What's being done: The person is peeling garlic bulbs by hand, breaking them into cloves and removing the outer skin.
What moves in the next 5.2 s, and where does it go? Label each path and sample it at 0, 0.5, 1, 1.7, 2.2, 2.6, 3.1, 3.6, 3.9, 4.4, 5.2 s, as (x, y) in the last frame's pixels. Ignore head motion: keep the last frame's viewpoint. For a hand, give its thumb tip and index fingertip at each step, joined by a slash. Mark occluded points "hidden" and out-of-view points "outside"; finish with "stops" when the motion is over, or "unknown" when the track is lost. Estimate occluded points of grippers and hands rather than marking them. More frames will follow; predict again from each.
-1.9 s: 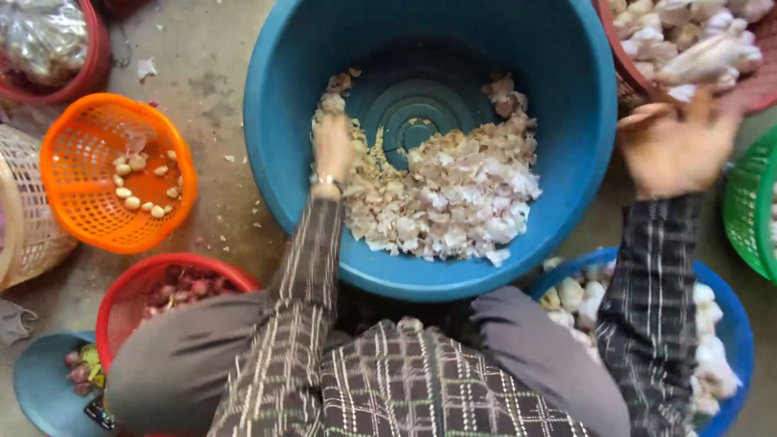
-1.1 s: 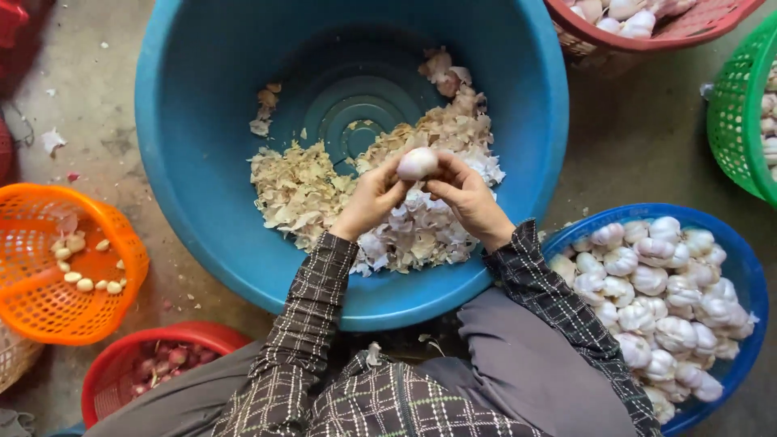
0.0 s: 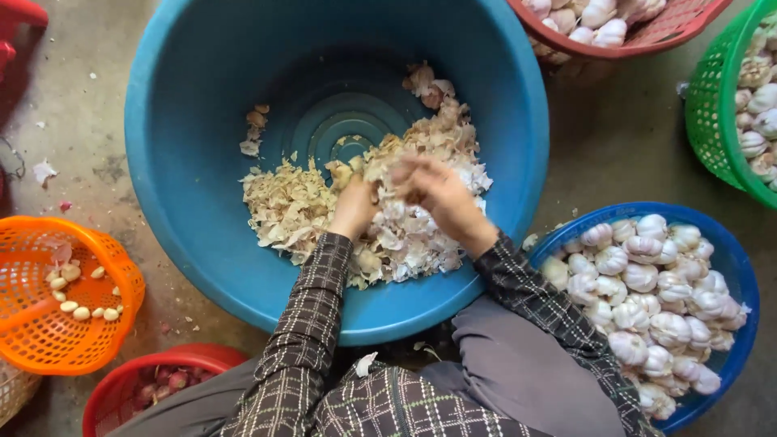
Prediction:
purple-tinged garlic bulb: (407, 177) (401, 176) (400, 173) (413, 180) (568, 21) hidden hidden hidden hidden hidden hidden
small cream garlic bulb: (341, 174) (341, 174) (341, 174) (341, 174) (332, 163) (375, 181) (404, 176) (425, 177) (423, 182) stops
left hand: (382, 204)/(378, 181) (386, 165)/(397, 157) (384, 168)/(393, 154) (405, 185)/(410, 155) (348, 189)/(359, 163) (355, 143)/(391, 149) (389, 159)/(408, 144) (423, 192)/(424, 177) (426, 192)/(423, 182) (423, 201)/(421, 186) (425, 194)/(426, 184)
right hand: (426, 164)/(410, 160) (399, 187)/(399, 163) (421, 170)/(411, 157) (428, 178)/(419, 159) (552, 90)/(507, 68) (385, 206)/(389, 165) (403, 188)/(405, 167) (440, 158)/(416, 167) (433, 163)/(420, 173) (418, 175)/(423, 179) (426, 168)/(428, 178)

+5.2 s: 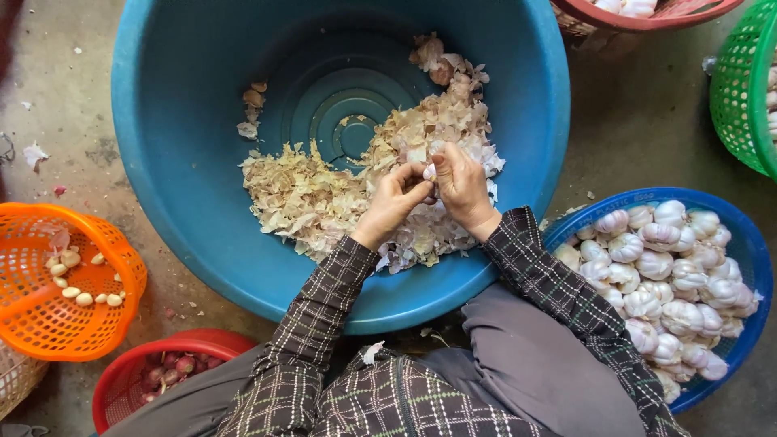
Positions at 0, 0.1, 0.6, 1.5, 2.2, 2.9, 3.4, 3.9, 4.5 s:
white garlic bulb: hidden hidden hidden hidden (392, 156) (412, 153) (399, 157) (402, 157) (403, 169)
left hand: (433, 183)/(434, 173) (430, 187)/(433, 175) (426, 185)/(430, 172) (334, 222)/(335, 219) (380, 154)/(384, 139) (388, 165)/(392, 164) (394, 162)/(398, 128) (413, 176)/(402, 134) (420, 183)/(411, 137)
right hand: (434, 155)/(436, 166) (429, 160)/(434, 168) (451, 142)/(433, 166) unknown

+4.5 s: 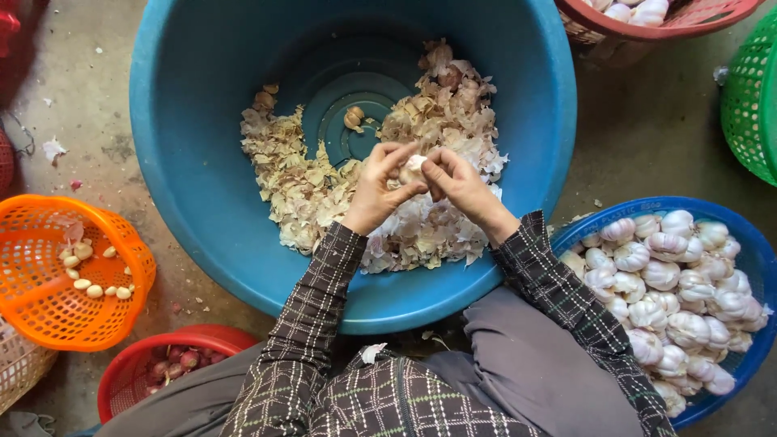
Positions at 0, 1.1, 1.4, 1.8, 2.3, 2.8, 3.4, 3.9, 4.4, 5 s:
white garlic bulb: (413, 171) (548, 120) hidden hidden hidden hidden hidden hidden hidden hidden
garlic bulb with loose tan skin: hidden hidden hidden hidden (331, 135) (368, 148) (370, 139) (384, 136) (371, 146) (376, 145)
pale lilac garlic bulb: hidden hidden hidden hidden hidden hidden hidden (762, 91) outside (727, 229)
left hand: (430, 186)/(420, 140) (354, 138)/(353, 114) (378, 147)/(386, 138) (425, 154)/(433, 125) (329, 111)/(332, 121) (365, 127)/(376, 134) (364, 115)/(374, 127) (381, 113)/(387, 124) (366, 123)/(376, 132) (372, 122)/(382, 130)
right hand: (423, 162)/(420, 168) (573, 106)/(554, 92) (596, 117)/(562, 103) (555, 148)/(543, 137) (729, 185)/(725, 180) (674, 126)/(662, 118) (760, 111)/(750, 131) (704, 88)/(746, 88) outside (737, 204)/(716, 203)

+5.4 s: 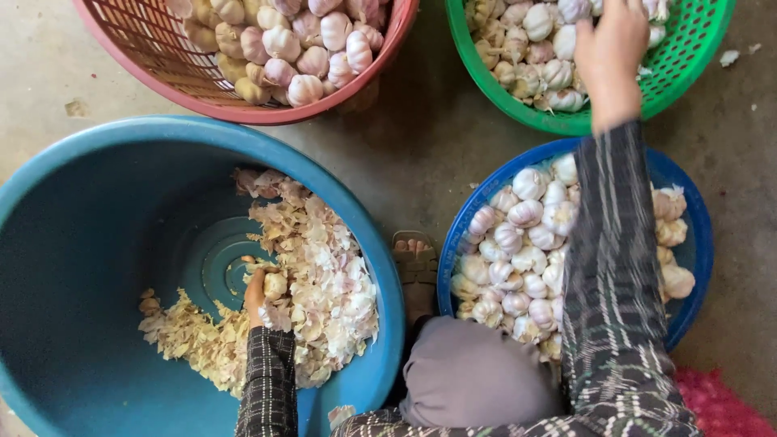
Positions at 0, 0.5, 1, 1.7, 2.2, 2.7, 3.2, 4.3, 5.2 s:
garlic bulb with loose tan skin: (274, 285) (273, 287) (274, 287) (279, 304) (282, 303) (308, 301) (319, 305) (318, 307) (269, 293)
large ribbed garlic bulb: hidden (586, 34) (600, 69) (469, 233) (437, 240) hidden hidden hidden hidden
left hand: (257, 270)/(273, 269) (256, 273)/(271, 272) (256, 273)/(274, 271) (259, 285)/(275, 285) (261, 287)/(280, 276) (294, 299)/(299, 278) (321, 310)/(317, 280) (330, 315)/(329, 304) (268, 290)/(263, 289)
right hand: (584, 28)/(589, 7) (580, 26)/(584, 18) (636, 45)/(585, 51) (455, 271)/(451, 196) (422, 271)/(434, 216) (319, 325)/(294, 285) (325, 282)/(332, 303) (328, 327)/(298, 278) (303, 319)/(270, 275)

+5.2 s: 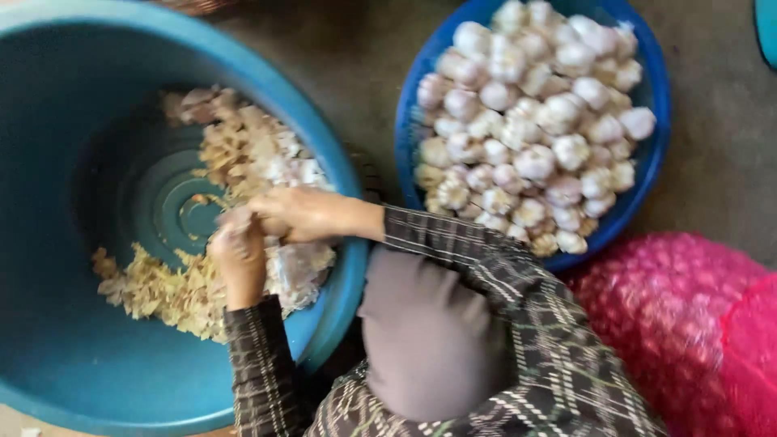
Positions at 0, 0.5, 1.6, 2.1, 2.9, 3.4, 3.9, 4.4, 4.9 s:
left hand: (242, 223)/(237, 224) (246, 223)/(261, 231) (287, 220)/(269, 203) (219, 282)/(203, 274) (215, 219)/(246, 215) (232, 231)/(205, 197) (235, 241)/(218, 203) (197, 241)/(215, 196) (219, 242)/(223, 198)
right hand: (282, 245)/(238, 200) (222, 210)/(213, 205) (445, 129)/(456, 115) (453, 138)/(458, 114) (242, 238)/(222, 218) (244, 214)/(235, 210) (240, 217)/(229, 226) (264, 213)/(255, 199) (254, 214)/(243, 219)

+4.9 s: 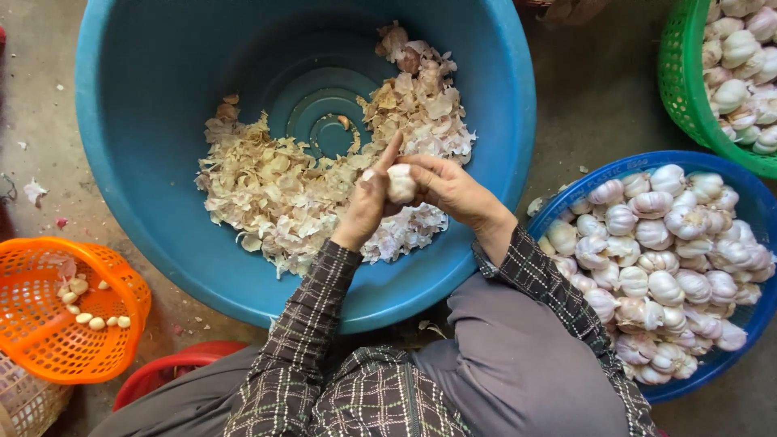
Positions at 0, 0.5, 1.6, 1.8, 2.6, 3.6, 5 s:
white garlic bulb: (399, 183) (422, 167) hidden hidden hidden hidden hidden
papery white garlic bulb: hidden hidden hidden hidden hidden (357, 162) (401, 161)
left hand: (388, 169)/(401, 131) (402, 172)/(405, 175) (384, 163)/(380, 153) (378, 160)/(384, 148) (342, 132)/(342, 122) (360, 146)/(357, 145) (394, 169)/(391, 131)
right hand: (415, 164)/(394, 159) (430, 138)/(407, 141) (394, 162)/(390, 140) (377, 192)/(381, 154) (398, 157)/(394, 142) (658, 86)/(705, 67) (417, 150)/(412, 142)

